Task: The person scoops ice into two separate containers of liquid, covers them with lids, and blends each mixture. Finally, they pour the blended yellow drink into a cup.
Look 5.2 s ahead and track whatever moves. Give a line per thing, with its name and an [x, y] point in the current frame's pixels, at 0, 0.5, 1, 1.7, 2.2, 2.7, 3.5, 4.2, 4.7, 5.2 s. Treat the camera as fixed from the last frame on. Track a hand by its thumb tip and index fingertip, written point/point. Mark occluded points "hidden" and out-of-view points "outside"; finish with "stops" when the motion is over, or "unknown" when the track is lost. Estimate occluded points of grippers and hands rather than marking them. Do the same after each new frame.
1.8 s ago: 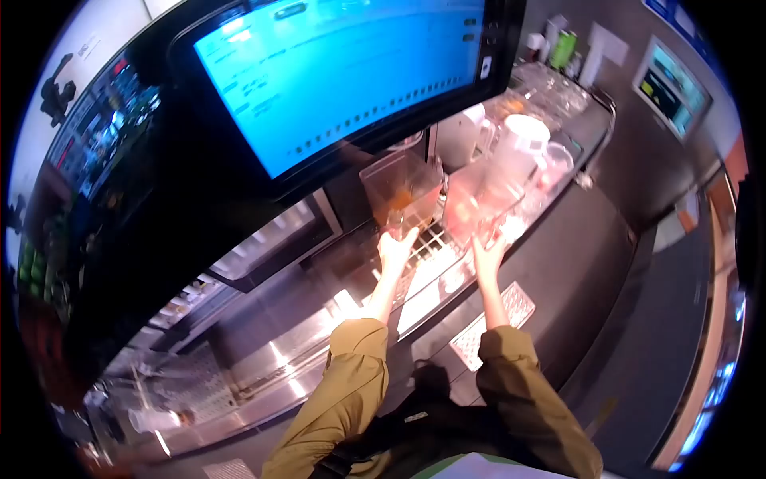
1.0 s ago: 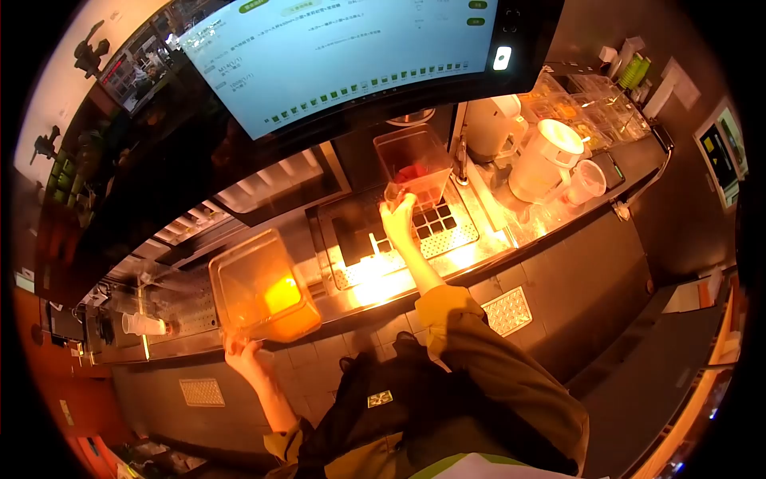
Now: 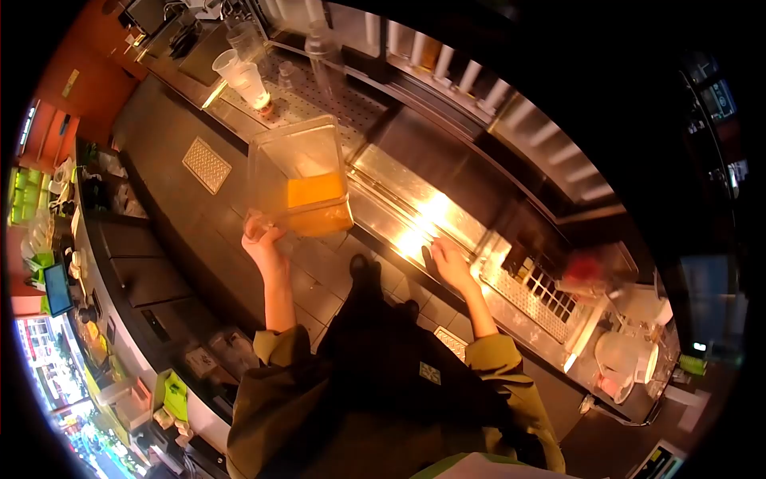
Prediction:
clear blender jar with yellow liquid: [302, 180] [286, 103] [291, 112] [307, 139] [304, 136] [294, 118] [283, 111] [316, 138] [301, 121] [294, 105]
steel sliding ice bin lid: [425, 192] [433, 172] [441, 133] hidden hidden hidden hidden hidden hidden hidden
metal ice scoop: hidden [383, 187] [379, 178] [398, 183] [409, 185] [408, 158] [313, 87] [417, 174] [405, 172] [416, 118]
left hand: [278, 229]/[268, 215] [276, 137]/[267, 132] [286, 142]/[278, 137] [284, 139]/[283, 148] [281, 143]/[281, 145] [282, 143]/[281, 148] [286, 137]/[281, 144] [292, 132]/[289, 144] [283, 134]/[283, 144] [291, 135]/[286, 138]
right hand: [440, 244]/[439, 239] [434, 215]/[440, 216] [397, 186]/[401, 180] [453, 170]/[459, 173] [428, 196]/[426, 199] [427, 182]/[423, 184] [372, 77]/[376, 92] [433, 192]/[437, 187] [423, 192]/[419, 193] [450, 148]/[447, 153]

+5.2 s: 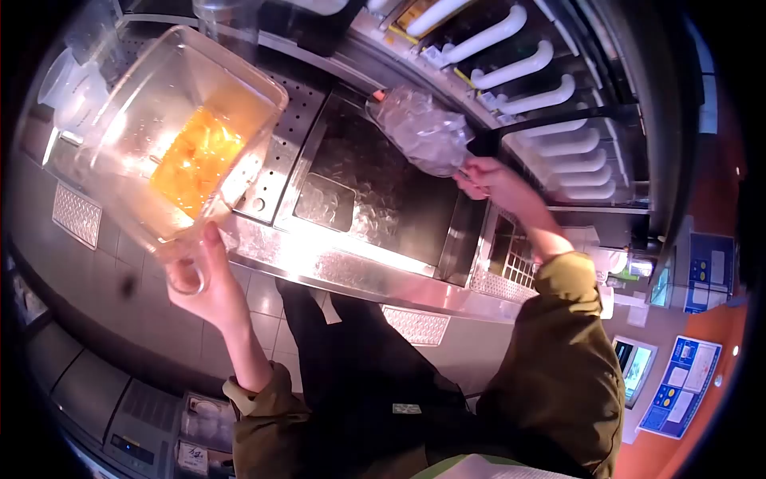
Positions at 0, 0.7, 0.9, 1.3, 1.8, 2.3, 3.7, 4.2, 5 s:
clear blender jar with yellow liquid: [191, 144] [217, 177] [256, 183] [261, 202] [252, 171] [189, 125] [267, 200] [241, 182] [199, 131]
metal ice scoop: [421, 129] [402, 179] [382, 167] [352, 168] [332, 173] [397, 128] [361, 155] [332, 164] [419, 158]
left hand: [208, 224]/[199, 231] [222, 191]/[210, 198] [215, 182]/[221, 200] [225, 183]/[224, 196] [223, 182]/[232, 209] [210, 199]/[195, 205] [237, 177]/[233, 191] [182, 210]/[179, 195] [219, 181]/[206, 188]
right hand: [468, 173]/[456, 175] [451, 170]/[445, 178] [400, 169]/[403, 175] [371, 177]/[372, 172] [356, 191]/[354, 195] [449, 171]/[438, 176] [375, 167]/[380, 156] [346, 173]/[347, 173] [464, 174]/[452, 181]

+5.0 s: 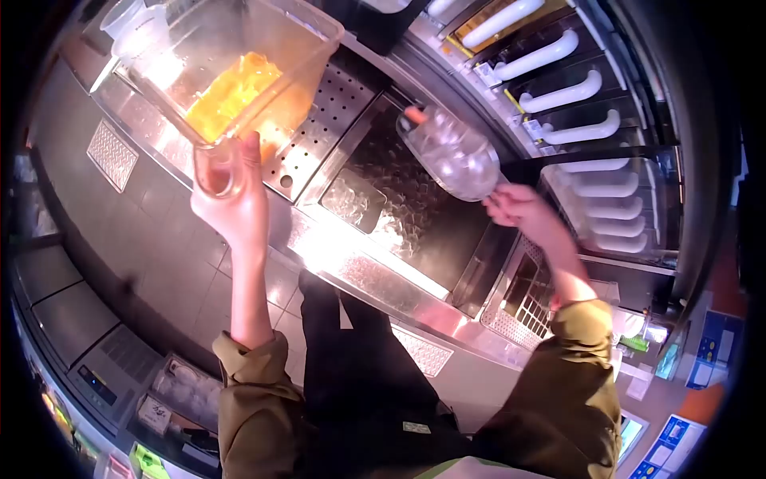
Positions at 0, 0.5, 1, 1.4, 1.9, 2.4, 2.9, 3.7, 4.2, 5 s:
clear blender jar with yellow liquid: [243, 81] [235, 85] [210, 103] [217, 100] [231, 80] [276, 66] [145, 125] hidden hidden hidden
steel sliding ice bin lid: hidden hidden hidden hidden [454, 148] [401, 116] hidden hidden hidden hidden
metal ice scoop: [452, 152] [410, 130] [398, 205] [381, 213] [381, 203] hidden hidden hidden hidden hidden
left hand: [250, 132]/[236, 137] [245, 133]/[233, 139] [248, 102]/[241, 125] [235, 103]/[227, 128] [235, 101]/[224, 122] [173, 174]/[162, 126] unknown
right hand: [498, 194]/[484, 199] [539, 113]/[505, 133] [421, 199]/[420, 212] [400, 212]/[404, 220] [442, 175]/[454, 145] [313, 193]/[333, 152] [125, 202]/[117, 210] unknown

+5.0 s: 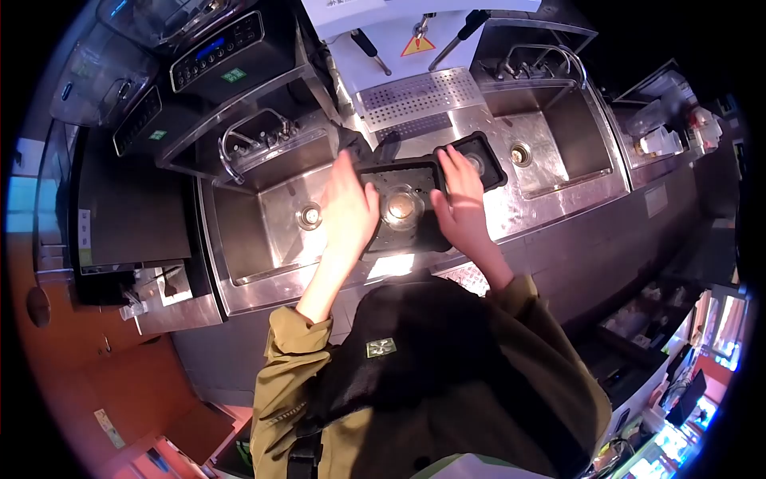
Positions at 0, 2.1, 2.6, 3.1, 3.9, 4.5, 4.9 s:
clear blender sound cover: [180, 14] hidden outside outside hidden hidden hidden
clear domed shaker lid: [716, 132] [716, 132] [716, 132] [716, 132] [716, 132] [696, 114] [673, 141]

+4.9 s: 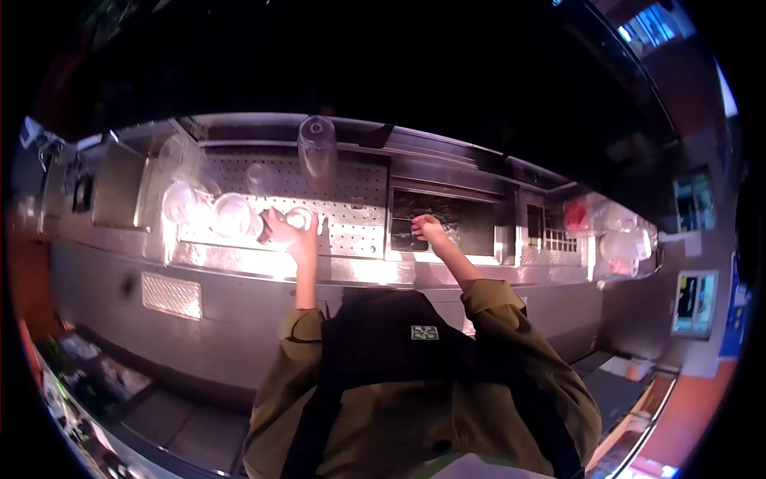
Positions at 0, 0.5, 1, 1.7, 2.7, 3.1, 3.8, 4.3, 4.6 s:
metal ice scoop: [405, 228] [415, 232] [416, 220] [444, 234] [404, 217] [413, 205] [477, 189] [445, 237] [438, 202]
clear plastic shaker cup: [317, 150] [364, 182] [338, 194] [337, 221] [337, 221] [339, 201] [407, 202] [370, 190] [357, 200]
left hand: [312, 213]/[272, 208] [354, 181]/[333, 180] [329, 228]/[359, 209] [351, 276]/[368, 255] [348, 255]/[322, 250] [371, 205]/[329, 198] [411, 214]/[419, 183] [369, 210]/[337, 191] [365, 214]/[326, 204]
right hand: [417, 219]/[412, 221] [427, 234]/[427, 222] [447, 217]/[447, 214] [454, 224]/[455, 223] [419, 224]/[421, 224] [436, 222]/[436, 224] [516, 197]/[509, 196] [457, 237]/[464, 239] [450, 207]/[456, 207]

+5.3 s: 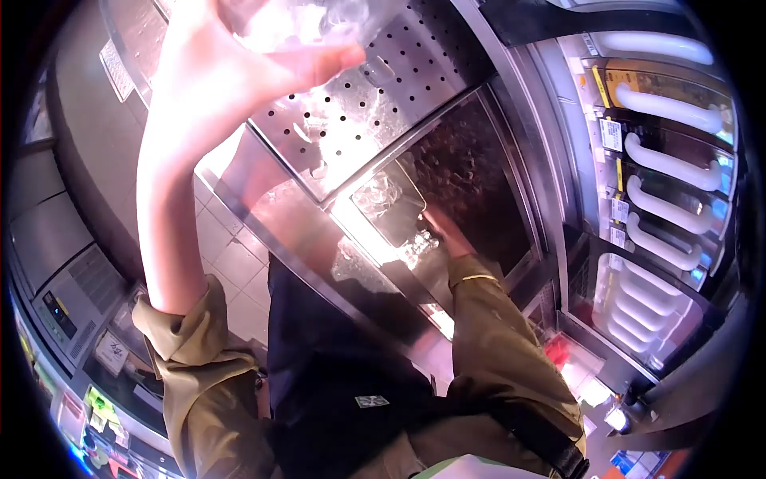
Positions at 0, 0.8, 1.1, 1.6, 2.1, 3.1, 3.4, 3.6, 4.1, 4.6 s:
steel sliding ice bin lid: hidden hidden hidden hidden hidden hidden hidden [598, 203] [573, 213] [575, 452]
metal ice scoop: [409, 186] [674, 353] [666, 307] [455, 189] [418, 177] [696, 369] [669, 330] [427, 260] [519, 324] hidden
clear plastic shaker cup: [305, 22] [467, 155] [489, 61] [358, 48] [341, 51] [482, 153] [462, 53] [431, 27] [257, 75] outside
left hand: [351, 57]/outside [463, 177]/[585, 128] [443, 94]/outside [383, 78]/outside [376, 64]/outside [448, 185]/[583, 72] [418, 105]/outside [403, 94]/outside [322, 305]/outside unknown
right hand: [416, 206]/[416, 210] [628, 348]/[619, 322] [618, 350]/[608, 337] [442, 208]/[446, 206] [414, 188]/[412, 187] [659, 393]/[643, 354] [607, 375]/[594, 357] [443, 270]/[439, 268] [512, 211]/[531, 203] [538, 375]/[539, 375]

